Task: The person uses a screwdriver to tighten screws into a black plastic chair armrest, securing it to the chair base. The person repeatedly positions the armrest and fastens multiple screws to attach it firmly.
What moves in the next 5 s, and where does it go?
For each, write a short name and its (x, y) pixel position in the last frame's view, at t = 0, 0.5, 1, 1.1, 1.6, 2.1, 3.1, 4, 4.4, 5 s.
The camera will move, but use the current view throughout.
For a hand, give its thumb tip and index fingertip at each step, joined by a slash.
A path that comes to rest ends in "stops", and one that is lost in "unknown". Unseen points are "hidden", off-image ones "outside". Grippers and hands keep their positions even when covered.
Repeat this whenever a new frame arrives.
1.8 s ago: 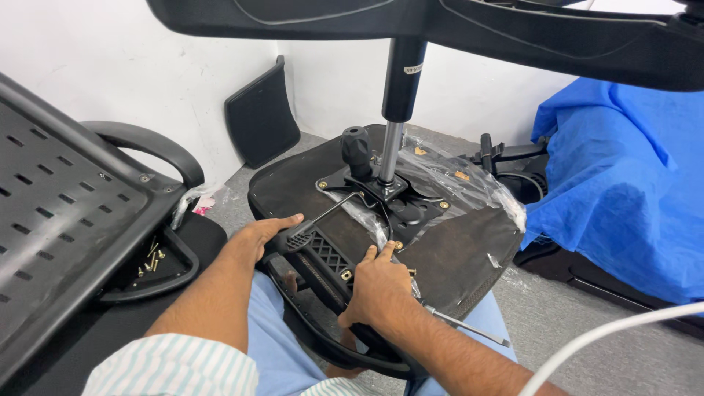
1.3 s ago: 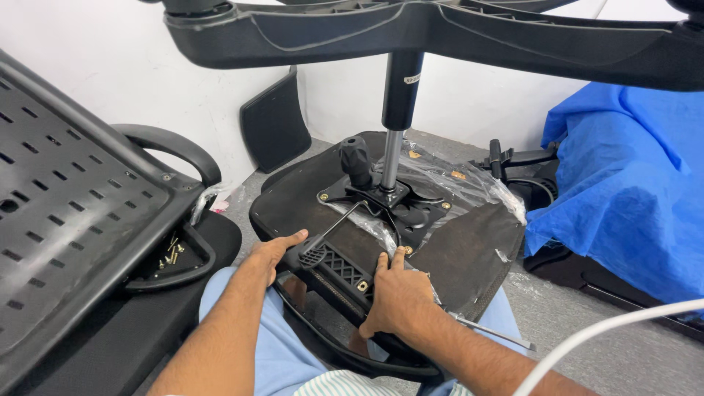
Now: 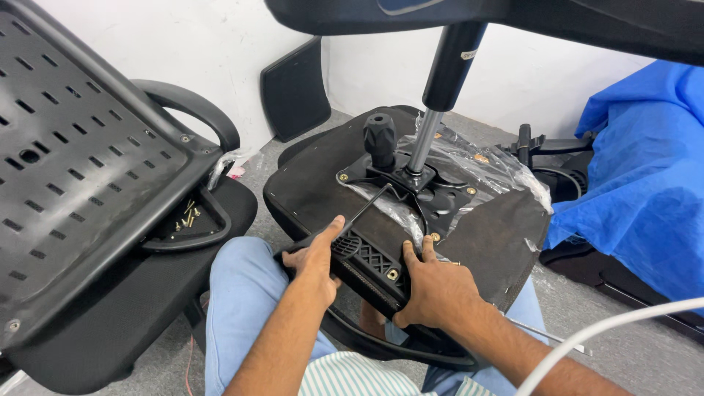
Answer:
black-handled screwdriver: (513, 322) (498, 287) (483, 248) (457, 224) (382, 149) (346, 175) (332, 179) (322, 184) (333, 180) (331, 178)
black plastic armrest: (372, 279) (375, 281) (391, 292) stops
left hand: (339, 221)/(289, 260) (338, 223)/(362, 231) (330, 230)/(353, 231) (329, 232)/(355, 235) (331, 234)/(354, 236) (329, 232)/(352, 234) (329, 232)/(352, 233) (327, 233)/(351, 233) (329, 233)/(353, 234) (316, 234)/(351, 240)
right hand: (406, 327)/(412, 240) (396, 322)/(410, 238) (404, 178)/(424, 201) (412, 151)/(406, 166) (387, 143)/(394, 110) (351, 159)/(343, 117) (336, 168)/(330, 131) (317, 182)/(313, 144) (320, 166)/(341, 133) (336, 160)/(329, 126)

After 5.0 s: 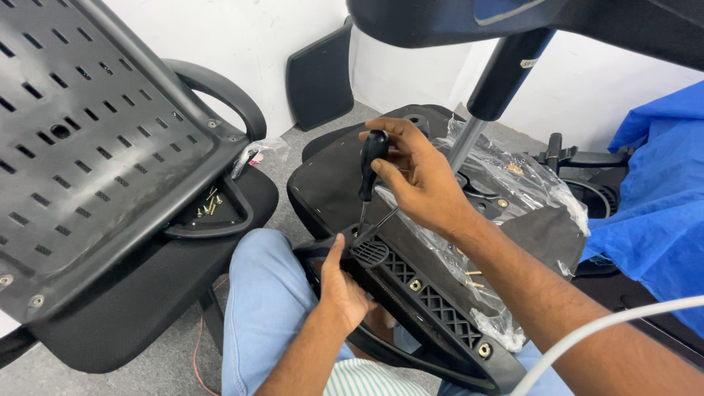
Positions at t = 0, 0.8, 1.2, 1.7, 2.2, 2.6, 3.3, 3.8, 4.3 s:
left hand: (339, 237)/(372, 246) (349, 234)/(362, 248) (348, 233)/(356, 246) (349, 234)/(361, 248) stops
right hand: (375, 165)/(371, 128) (368, 169)/(363, 130) (365, 175)/(359, 138) (357, 176)/(350, 138) (354, 177)/(352, 140) (345, 176)/(351, 137) (349, 176)/(359, 141) (346, 168)/(354, 138) (364, 184)/(391, 180)

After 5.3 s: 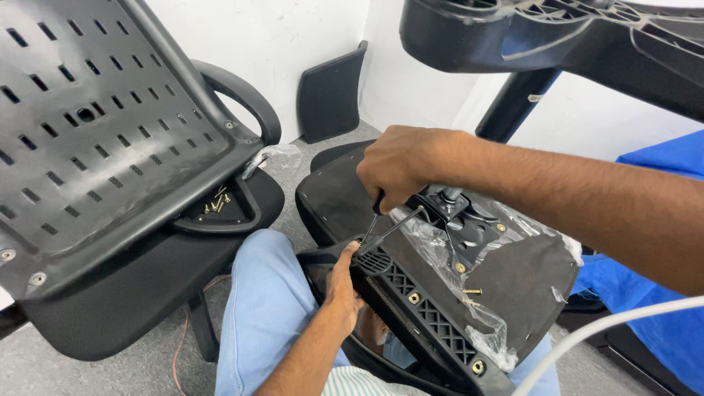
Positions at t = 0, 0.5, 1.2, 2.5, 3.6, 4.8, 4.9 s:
left hand: (352, 245)/(364, 260) (354, 246)/(368, 256) (354, 246)/(371, 258) (356, 245)/(366, 262) (372, 200)/(374, 160) (392, 205)/(383, 183) (391, 205)/(387, 183)
right hand: (387, 210)/(402, 201) (383, 202)/(399, 196) (384, 203)/(392, 193) (346, 186)/(349, 170) (366, 188)/(369, 153) (380, 186)/(374, 161) (382, 187)/(370, 160)

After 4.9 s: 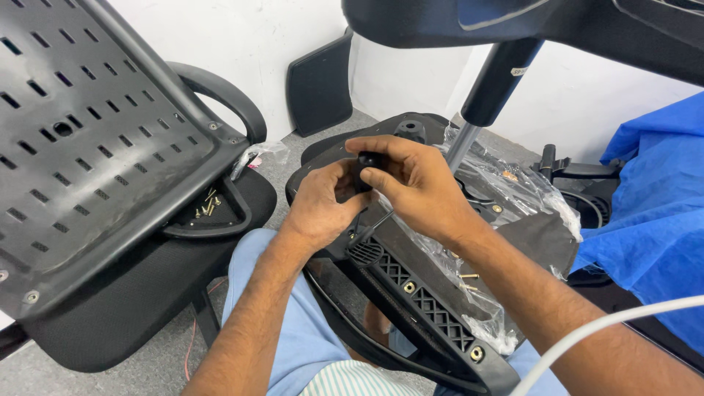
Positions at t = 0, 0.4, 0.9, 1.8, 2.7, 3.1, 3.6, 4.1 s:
left hand: (376, 193)/(372, 171) (381, 200)/(375, 178) (369, 190)/(366, 168) (369, 193)/(362, 168) (366, 184)/(364, 167) (371, 188)/(360, 171) (362, 196)/(360, 177) (369, 195)/(363, 168)
right hand: (363, 176)/(349, 148) (357, 178)/(363, 148) (360, 166)/(359, 140) (360, 174)/(347, 153) (349, 174)/(356, 149) (351, 172)/(358, 147) (341, 193)/(350, 155) (361, 179)/(363, 149)

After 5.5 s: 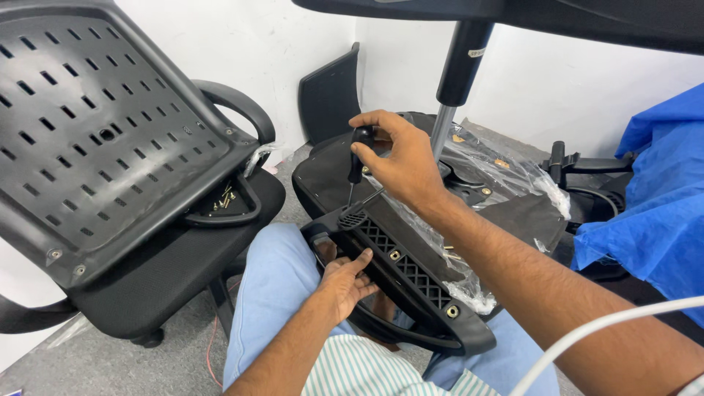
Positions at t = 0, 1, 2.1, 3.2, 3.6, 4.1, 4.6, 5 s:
black-handled screwdriver: (356, 167) (509, 191) (559, 318) (605, 385) (604, 353) (646, 307) (658, 292) (560, 213)
black plastic armrest: (391, 274) (395, 278) (400, 287) (405, 285) (422, 274) (459, 265) (472, 263) (472, 259)
office chair seat with wheeled base: (429, 198) (429, 198) (421, 202) (420, 191) (423, 189) (423, 193) (423, 190) (417, 190)
left hand: (369, 250)/(369, 258) (307, 225)/(309, 241) (314, 179)/(292, 184) (304, 184)/(284, 200) (306, 187)/(289, 204) (318, 214)/(303, 225) (322, 244)/(299, 251) (334, 234)/(324, 227)
right hand: (355, 147)/(355, 124) (508, 113)/(486, 111) (521, 256)/(530, 276) (464, 349)/(476, 304) (488, 322)/(490, 279) (536, 295)/(522, 251) (550, 283)/(532, 244) (516, 231)/(528, 201)

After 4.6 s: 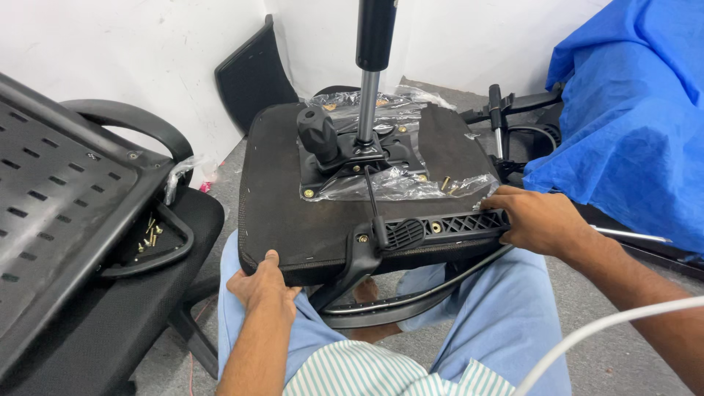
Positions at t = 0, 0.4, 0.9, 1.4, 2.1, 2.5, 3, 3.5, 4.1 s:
black-handled screwdriver: (605, 231) (504, 174) (406, 153) (383, 185) (364, 188) (363, 188) (363, 195) (368, 186) (370, 183)
left hand: (274, 254)/(252, 267) (279, 245)/(268, 239) (384, 288)/(352, 217) (380, 272)/(357, 225) (353, 235)/(358, 224) (355, 235)/(359, 225) stops
right hand: (508, 243)/(485, 207) (465, 201)/(472, 167) (411, 138)/(416, 96) (377, 176)/(379, 139) (354, 184)/(353, 153) (352, 185)/(350, 153) (358, 185)/(354, 146) (370, 172)/(366, 138) (374, 170)/(372, 129)

